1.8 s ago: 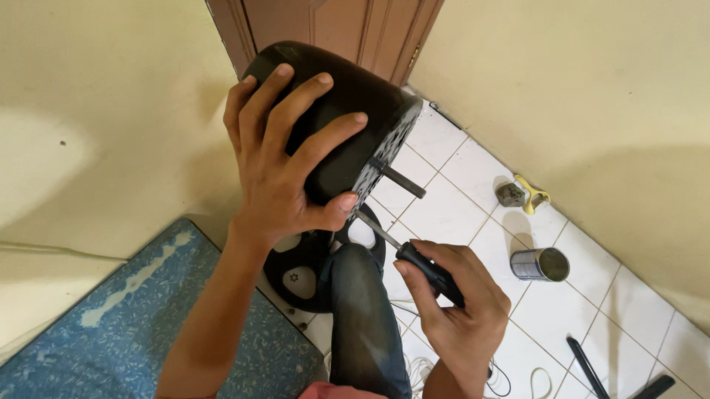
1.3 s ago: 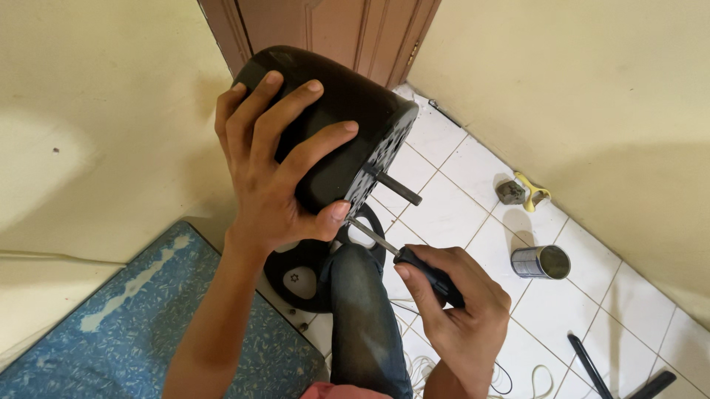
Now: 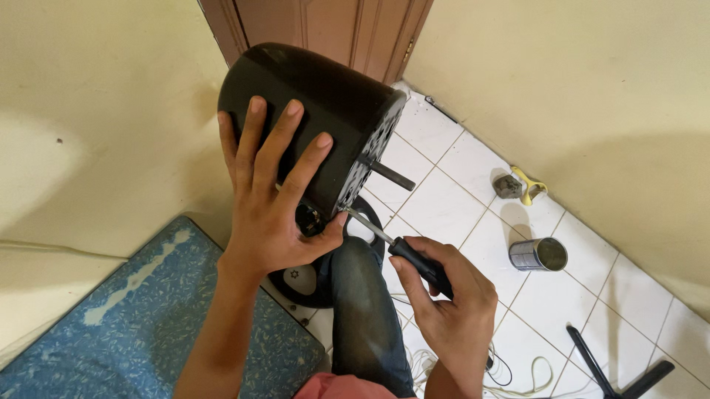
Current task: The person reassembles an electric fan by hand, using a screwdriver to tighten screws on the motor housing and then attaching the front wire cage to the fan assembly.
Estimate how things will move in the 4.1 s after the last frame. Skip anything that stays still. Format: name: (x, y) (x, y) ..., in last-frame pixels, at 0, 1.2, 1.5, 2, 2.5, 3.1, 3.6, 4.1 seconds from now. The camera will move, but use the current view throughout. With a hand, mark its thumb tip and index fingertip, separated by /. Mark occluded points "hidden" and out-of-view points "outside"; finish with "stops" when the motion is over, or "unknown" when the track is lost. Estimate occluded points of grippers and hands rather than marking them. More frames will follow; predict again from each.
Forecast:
right hand: (395, 258)/(415, 243) (395, 258)/(409, 244) (396, 254)/(417, 237) (398, 255)/(418, 239) (401, 253)/(412, 247) (383, 270)/(407, 247) (395, 264)/(412, 252) (398, 256)/(416, 239)

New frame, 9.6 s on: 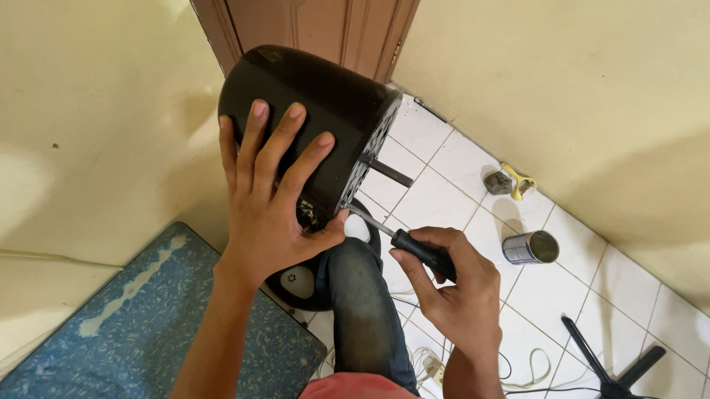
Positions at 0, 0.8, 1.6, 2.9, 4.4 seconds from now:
black-handled screwdriver: (403, 241) (402, 232) (401, 233) (382, 258) (349, 325)
left hand: (345, 205)/(327, 139) (343, 202)/(312, 153) (362, 213)/(373, 207) (338, 242)/(347, 226) (291, 317)/(298, 303)
right hand: (397, 253)/(418, 236) (393, 244)/(411, 222) (392, 243)/(401, 216) (388, 269)/(384, 256) (348, 343)/(359, 321)

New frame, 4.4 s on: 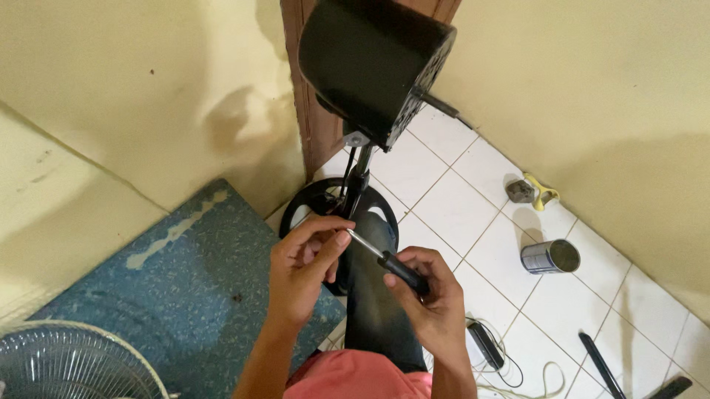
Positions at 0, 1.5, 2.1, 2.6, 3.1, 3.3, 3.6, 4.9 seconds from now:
black-handled screwdriver: (389, 262) (454, 175) (454, 175) (455, 173) (455, 171) (454, 171) (453, 171) (449, 173)
black standing fan with motor housing: (373, 64) (375, 68) (370, 72) (369, 75) stops
left hand: (344, 237)/(350, 227) (412, 122)/(418, 53) (408, 144)/(416, 60) (406, 158)/(416, 67) (407, 157)/(414, 64) stops
right hand: (388, 278)/(398, 259) (457, 187)/(474, 171) (457, 185)/(473, 168) (460, 182)/(477, 168) (457, 181)/(476, 162) (457, 183)/(475, 162) (456, 184)/(471, 164) (462, 177)/(460, 179)

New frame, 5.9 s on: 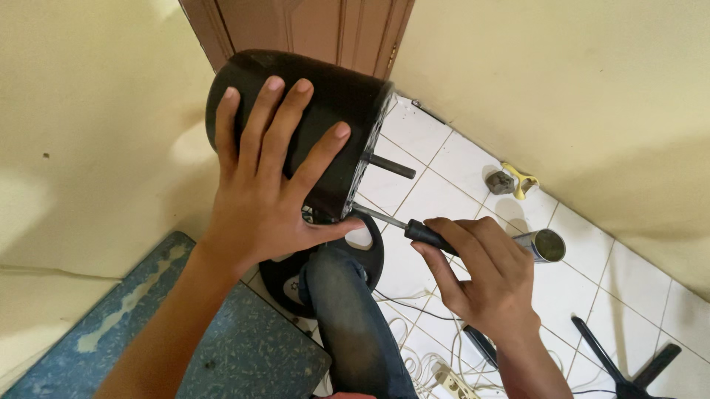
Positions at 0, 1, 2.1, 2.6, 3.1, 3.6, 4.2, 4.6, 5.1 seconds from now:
right hand: (419, 242)/(436, 223) (421, 239)/(429, 227) (414, 244)/(428, 222) (417, 238)/(434, 216) (418, 243)/(432, 222) (419, 237)/(427, 230) (424, 231)/(419, 245) (406, 261)/(423, 224) (417, 243)/(433, 224)

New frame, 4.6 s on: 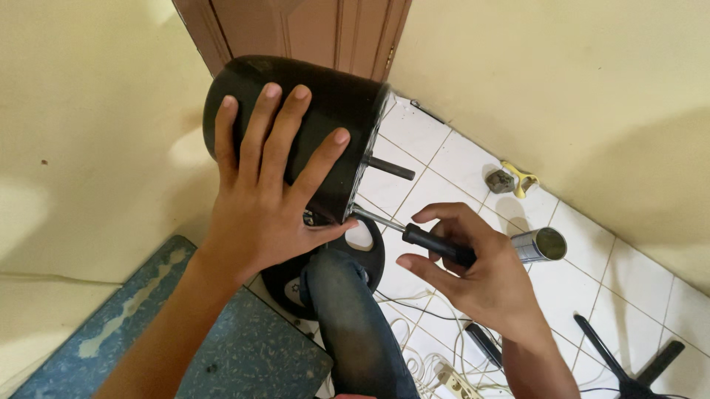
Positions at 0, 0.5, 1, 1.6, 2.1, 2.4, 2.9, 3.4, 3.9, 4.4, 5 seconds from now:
right hand: (403, 261)/(419, 224) (413, 243)/(429, 224) (413, 245)/(428, 224) (415, 237)/(426, 226) (420, 231)/(423, 230) (406, 246)/(421, 222) (403, 243)/(420, 226) stops

